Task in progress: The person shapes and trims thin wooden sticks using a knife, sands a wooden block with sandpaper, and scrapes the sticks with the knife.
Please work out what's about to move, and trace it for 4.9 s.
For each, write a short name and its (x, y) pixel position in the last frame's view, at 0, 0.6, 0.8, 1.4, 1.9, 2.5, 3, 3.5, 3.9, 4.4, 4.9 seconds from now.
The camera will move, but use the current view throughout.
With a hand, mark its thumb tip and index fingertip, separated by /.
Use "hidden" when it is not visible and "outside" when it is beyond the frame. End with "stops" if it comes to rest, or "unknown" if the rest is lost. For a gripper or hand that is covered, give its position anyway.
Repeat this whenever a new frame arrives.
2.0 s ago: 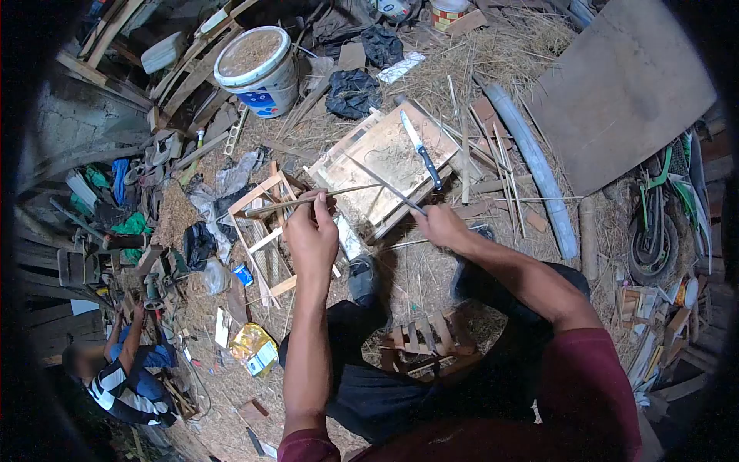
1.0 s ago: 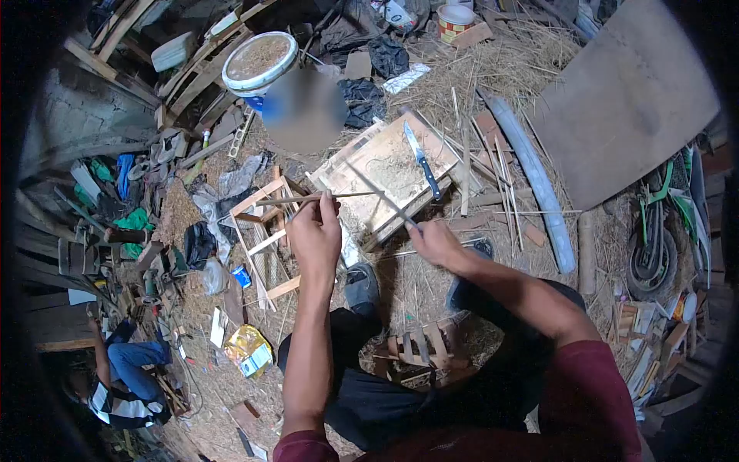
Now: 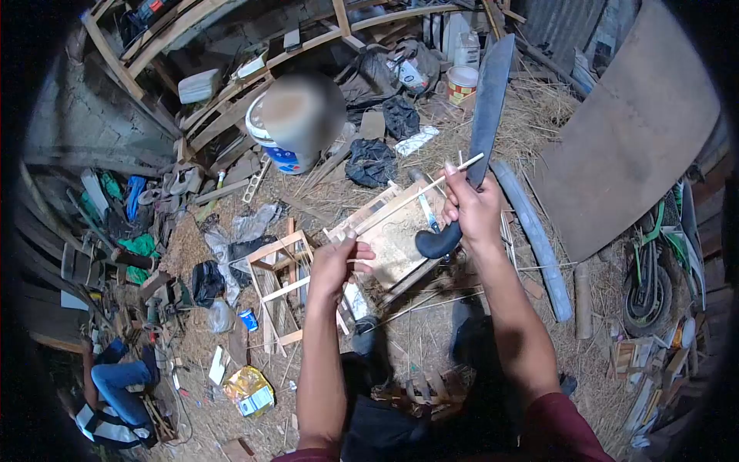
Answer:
machete with black handle: (482, 139) (389, 169) (365, 183) (349, 212) (333, 226) (330, 248) (373, 258) (332, 249) (342, 251) (333, 253) (331, 257)
thin wooden stick: (416, 195) (372, 251) (327, 232) (320, 242) (322, 251) (317, 258) (306, 259) (320, 260) (315, 255) (309, 256) (309, 260)
left hand: (356, 237)/(366, 249) (370, 238)/(367, 228) (332, 239)/(331, 230) (315, 252)/(312, 243) (318, 253)/(310, 248) (313, 260)/(307, 257) (287, 253)/(286, 249) (324, 262)/(318, 259) (315, 254)/(309, 252) (303, 253)/(302, 256) (303, 259)/(302, 260)
right hand: (449, 165)/(446, 182) (386, 213)/(390, 219) (372, 232)/(372, 224) (363, 258)/(370, 253) (355, 264)/(366, 245) (360, 281)/(364, 278) (394, 278)/(396, 268) (366, 293)/(360, 268) (367, 288)/(364, 266) (365, 293)/(361, 276) (365, 296)/(361, 275)

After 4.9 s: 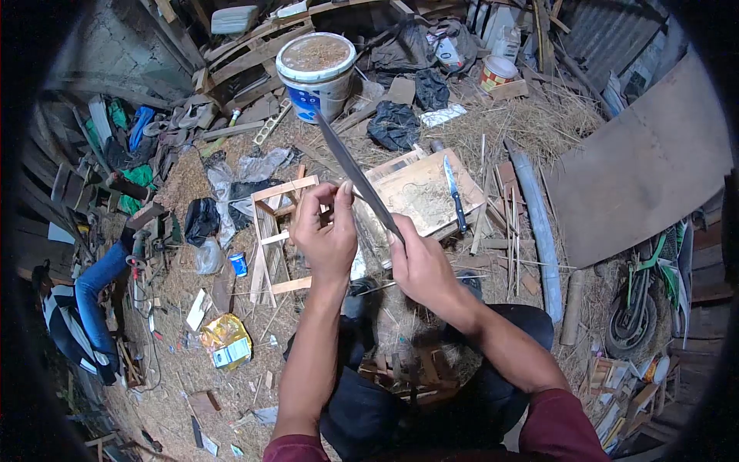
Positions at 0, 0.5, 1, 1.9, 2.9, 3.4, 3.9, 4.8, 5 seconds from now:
machete with black handle: (367, 192) (368, 194) (377, 200) (378, 184) (379, 194) (387, 191) (389, 191) (396, 221) (401, 222)
thin wooden stick: (346, 188) (355, 193) (365, 200) (361, 185) (359, 190) (364, 184) (373, 180) (375, 196) (374, 191)
left hand: (340, 186)/(337, 188) (352, 191)/(345, 193) (356, 192)/(349, 195) (363, 186)/(356, 180) (356, 190)/(348, 186) (365, 183)/(358, 184) (373, 178)/(364, 179) (370, 190)/(363, 190) (374, 188)/(365, 188)
right hand: (396, 241)/(396, 218) (400, 245)/(400, 227) (405, 249)/(410, 243) (401, 238)/(405, 231) (394, 235)/(396, 236) (403, 238)/(403, 229) (406, 240)/(410, 235) (412, 251)/(416, 249) (417, 254)/(422, 249)

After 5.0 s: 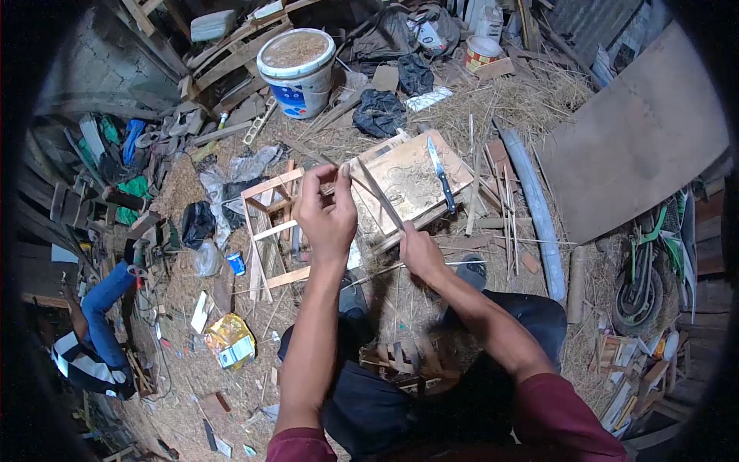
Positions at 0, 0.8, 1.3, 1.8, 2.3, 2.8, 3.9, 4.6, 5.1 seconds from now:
machete with black handle: (386, 206) (380, 200) (384, 205) (417, 145) (439, 136) (439, 137) (517, 137) (485, 83) (400, 162)
thin wooden stick: (343, 172) (328, 173) (329, 169) (286, 171) (292, 175) (293, 175) (422, 186) (426, 158) (335, 133)
left hand: (343, 169)/(335, 170) (328, 174)/(323, 168) (332, 166)/(329, 160) (275, 167)/(278, 165) (247, 178)/(254, 177) (256, 178)/(264, 177) (350, 240)/(363, 239) (373, 201)/(384, 198) (338, 175)/(345, 169)
right hand: (404, 236)/(409, 231) (395, 223)/(400, 223) (402, 235)/(406, 229) (413, 173)/(421, 169) (412, 162)/(422, 159) (418, 165)/(425, 156) (499, 135)/(502, 131) (481, 117)/(494, 98) (398, 173)/(407, 160)

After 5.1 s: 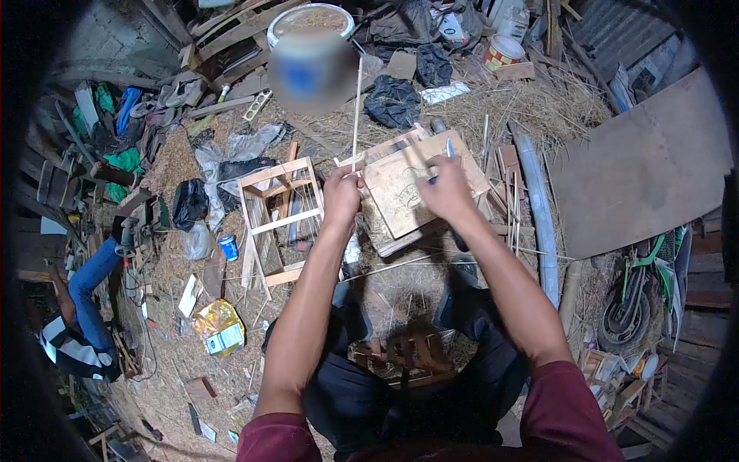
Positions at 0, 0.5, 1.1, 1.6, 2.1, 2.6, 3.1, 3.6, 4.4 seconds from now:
machete with black handle: (424, 167) (390, 185) (386, 180) (436, 138) (423, 151) (367, 196) (470, 130) (423, 152) (412, 107)
thin wooden stick: (356, 127) (351, 154) (367, 154) (375, 123) (416, 172) (398, 155) (379, 172) (406, 161) hidden
left hand: (354, 175)/(362, 167) (348, 195)/(356, 189) (359, 197)/(368, 190) (370, 173)/(381, 162) (391, 229)/(404, 227) (372, 232)/(375, 203) (381, 212)/(391, 211) (404, 215)/(404, 217) (332, 99)/(342, 118)
right hand: (422, 180)/(431, 166) (401, 224)/(418, 209) (395, 225)/(415, 215) (420, 158)/(442, 167) (449, 192)/(452, 182) (423, 223)/(430, 219) (466, 171)/(472, 180) (418, 179)/(430, 181) (446, 150)/(462, 138)

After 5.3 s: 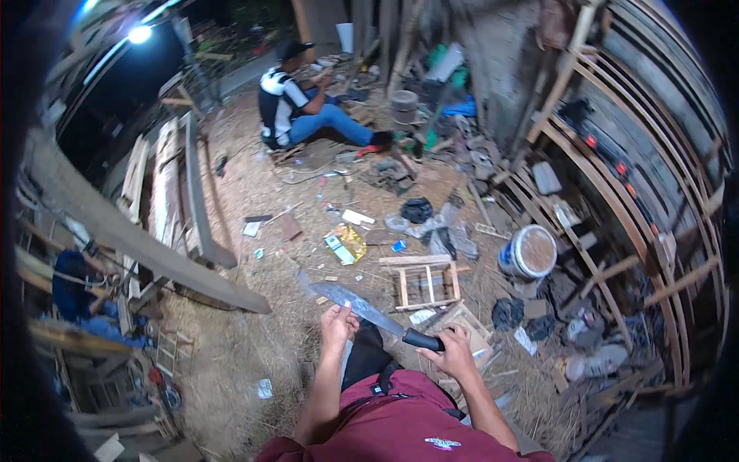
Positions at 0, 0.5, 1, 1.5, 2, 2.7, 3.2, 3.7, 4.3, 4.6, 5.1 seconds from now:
machete with black handle: (375, 315) (277, 234) (237, 211) (223, 189) (204, 179) (159, 181) (158, 197) (162, 213) (160, 208) (160, 208) hidden
thin wooden stick: hidden hidden hidden hidden hidden hidden hidden hidden (150, 217) (168, 213) (211, 203)
left hand: (347, 300)/(352, 312) (243, 227)/(252, 235) (215, 216)/(219, 220) (201, 198)/(205, 199) (184, 183)/(188, 183) (157, 191)/(159, 192) (160, 206)/(162, 207) (164, 208)/(166, 210) (152, 212)/(155, 212) (158, 207)/(161, 209) (229, 185)/(229, 191)
right hand: (422, 353)/(434, 339) (318, 245)/(326, 228) (272, 200)/(273, 186) (251, 166)/(249, 158) (237, 155)/(233, 154) (175, 164)/(174, 163) (167, 184)/(167, 183) (171, 198)/(171, 198) (153, 202)/(150, 205) (152, 206)/(151, 210) (212, 199)/(214, 205)

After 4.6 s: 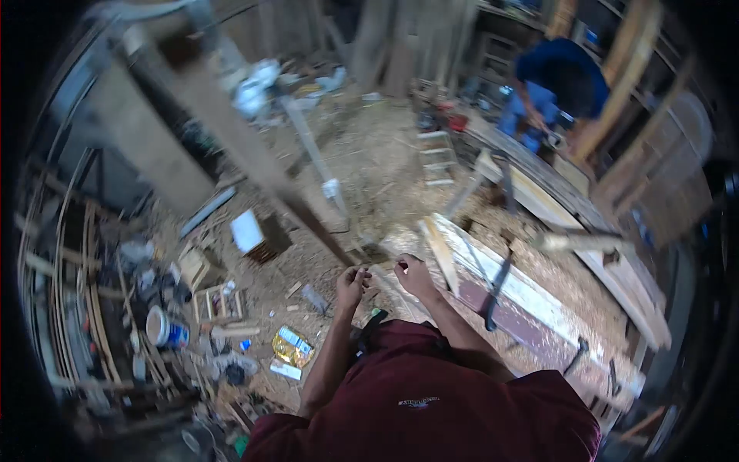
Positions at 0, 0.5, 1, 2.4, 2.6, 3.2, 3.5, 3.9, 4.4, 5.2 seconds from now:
thin wooden stick: (368, 274) (265, 301) (193, 315) hidden hidden (181, 269) (183, 271) (183, 263) (179, 233) (184, 233)
small kitchen knife with black handle: hidden hidden hidden (174, 250) (174, 250) (181, 253) (184, 256) (172, 249) (184, 234) (187, 234)
left hand: (362, 268)/(368, 269) (220, 311)/(225, 309) (201, 316)/(204, 313) (143, 260)/(146, 259) (155, 261)/(158, 260) (188, 260)/(190, 265) (191, 264)/(192, 267) (189, 262)/(191, 265) (189, 236)/(190, 236) (193, 234)/(195, 235)
right hand: (397, 266)/(398, 260) (251, 301)/(252, 297) (225, 292)/(228, 290) (148, 230)/(149, 229) (157, 236)/(158, 235) (185, 252)/(184, 247) (187, 256)/(187, 251) (173, 249)/(173, 247) (188, 229)/(185, 232) (193, 226)/(188, 232)

